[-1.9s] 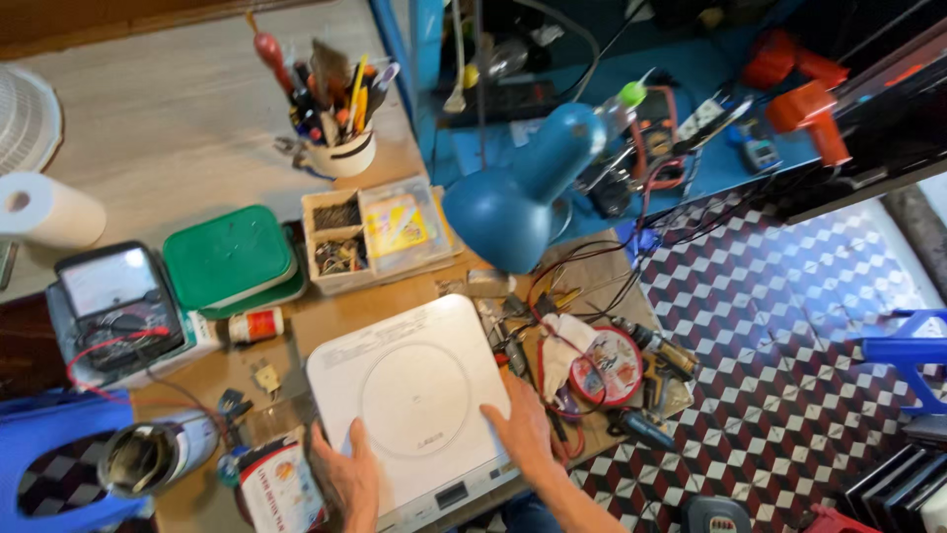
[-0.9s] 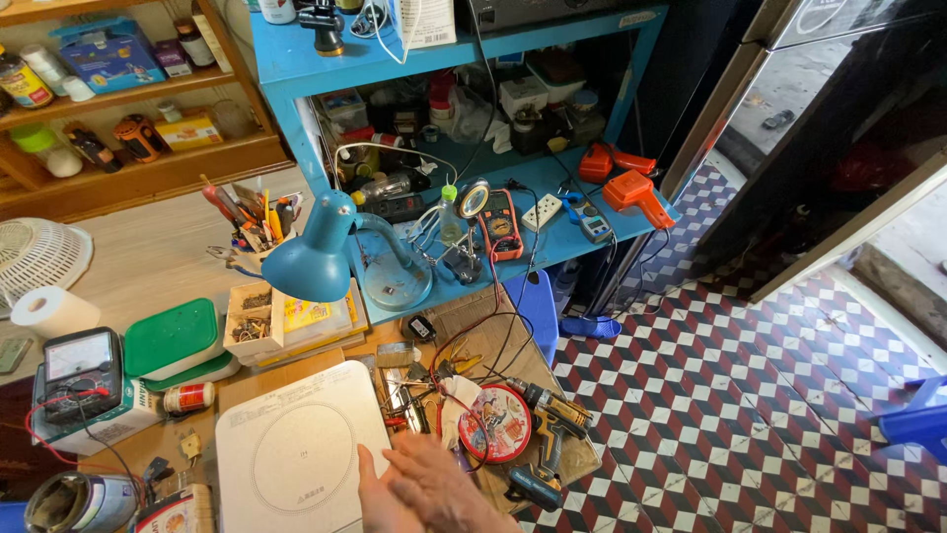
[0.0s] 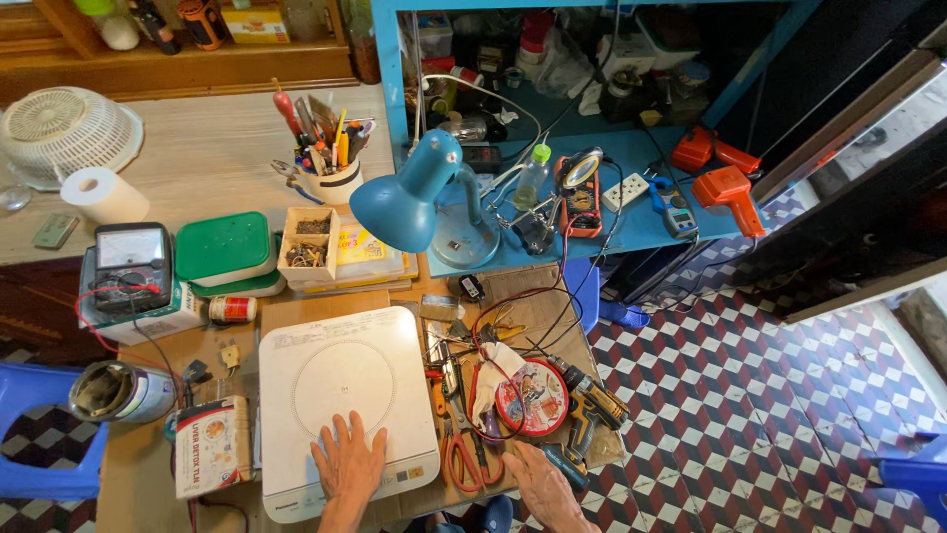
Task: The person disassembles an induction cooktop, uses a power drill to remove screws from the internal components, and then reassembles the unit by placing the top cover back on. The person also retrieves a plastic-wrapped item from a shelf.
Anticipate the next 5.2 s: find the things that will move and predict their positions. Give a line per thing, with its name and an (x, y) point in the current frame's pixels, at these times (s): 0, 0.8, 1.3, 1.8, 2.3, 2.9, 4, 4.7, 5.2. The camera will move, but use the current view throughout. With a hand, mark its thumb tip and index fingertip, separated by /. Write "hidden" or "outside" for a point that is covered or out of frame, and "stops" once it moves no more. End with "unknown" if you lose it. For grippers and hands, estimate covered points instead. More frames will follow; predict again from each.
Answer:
left hand: (383, 435)/(351, 416) (417, 491)/(414, 505) outside outside outside outside outside outside outside
right hand: (510, 456)/(520, 442) (497, 490)/(503, 491) outside/(388, 495) outside outside outside outside outside outside

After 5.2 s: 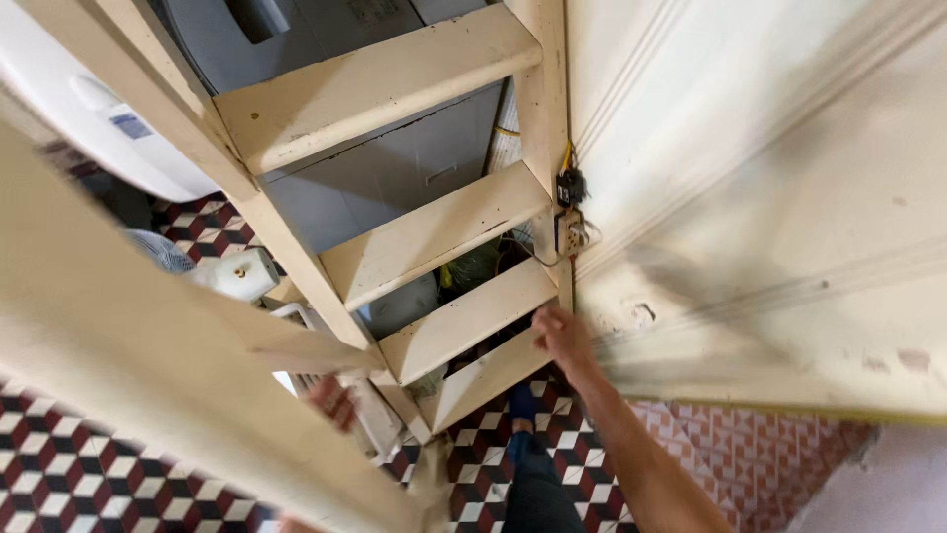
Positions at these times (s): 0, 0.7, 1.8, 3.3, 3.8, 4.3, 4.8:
dark item wrapped in knotted yellow plastic bag: (471, 268) (471, 268) (479, 279) (517, 387) (543, 408) (539, 385) (541, 316)
left hand: (387, 403)/(383, 394) (553, 348)/(543, 340) (487, 403)/(478, 400) (514, 422)/(495, 424) (565, 422)/(543, 426) (549, 401)/(526, 410) (533, 365)/(514, 370)
right hand: (538, 317)/(536, 313) (571, 190)/(572, 221) (505, 261)/(504, 254) (534, 361)/(531, 356) (562, 391)/(553, 386) (563, 370)/(555, 368) (570, 311)/(568, 307)

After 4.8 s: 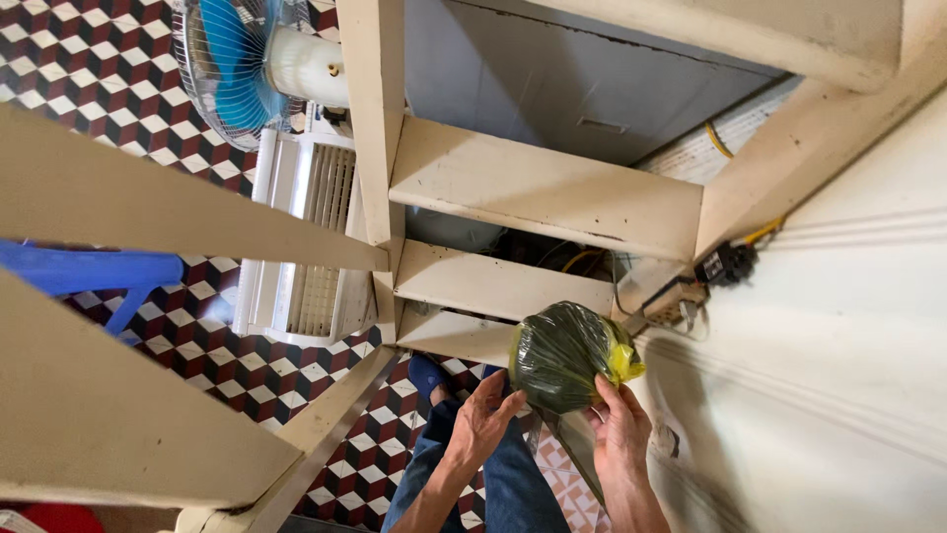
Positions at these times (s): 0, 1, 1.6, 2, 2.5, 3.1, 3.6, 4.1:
dark item wrapped in knotted yellow plastic bag: (570, 357) (572, 256) (550, 299) (561, 298) (570, 305) (626, 214) outside hidden
left hand: (520, 395)/(501, 376) (501, 318)/(490, 301) (504, 335)/(488, 301) (514, 334)/(499, 301) (522, 306)/(501, 267) (568, 238)/(569, 206) (504, 141)/(499, 131) (507, 170)/(506, 139)
right hand: (601, 380)/(604, 371) (615, 251)/(618, 251) (538, 338)/(551, 332) (554, 334)/(552, 326) (591, 319)/(593, 311) (645, 286)/(695, 255) outside (554, 269)/(555, 258)

